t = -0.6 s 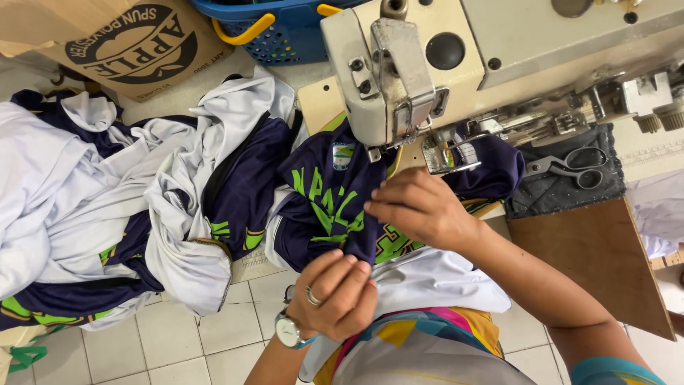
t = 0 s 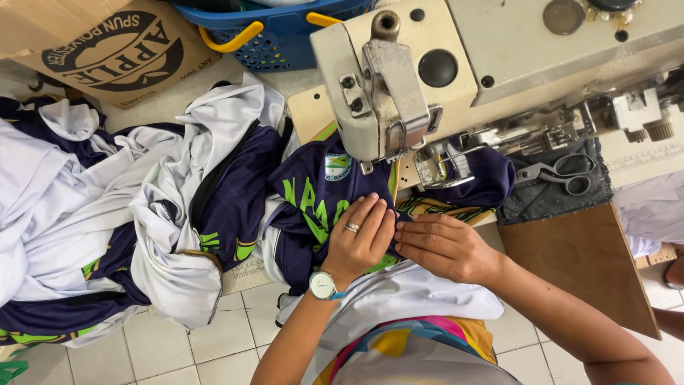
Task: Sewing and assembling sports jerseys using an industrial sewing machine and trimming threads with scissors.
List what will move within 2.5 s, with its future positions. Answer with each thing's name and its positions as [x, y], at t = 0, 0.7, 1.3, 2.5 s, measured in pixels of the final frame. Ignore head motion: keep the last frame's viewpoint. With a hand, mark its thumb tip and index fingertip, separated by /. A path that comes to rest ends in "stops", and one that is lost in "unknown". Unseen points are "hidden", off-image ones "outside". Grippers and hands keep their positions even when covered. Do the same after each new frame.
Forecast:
navy jersey with green lettering: [347, 212] [350, 215] [356, 214] [335, 195]
left hand: [390, 214]/[395, 211] [365, 196]/[366, 181] [360, 178]/[353, 146] [338, 247]/[339, 237]
right hand: [407, 250]/[397, 251] [390, 216]/[383, 218] [389, 186]/[372, 179] [396, 193]/[367, 195]

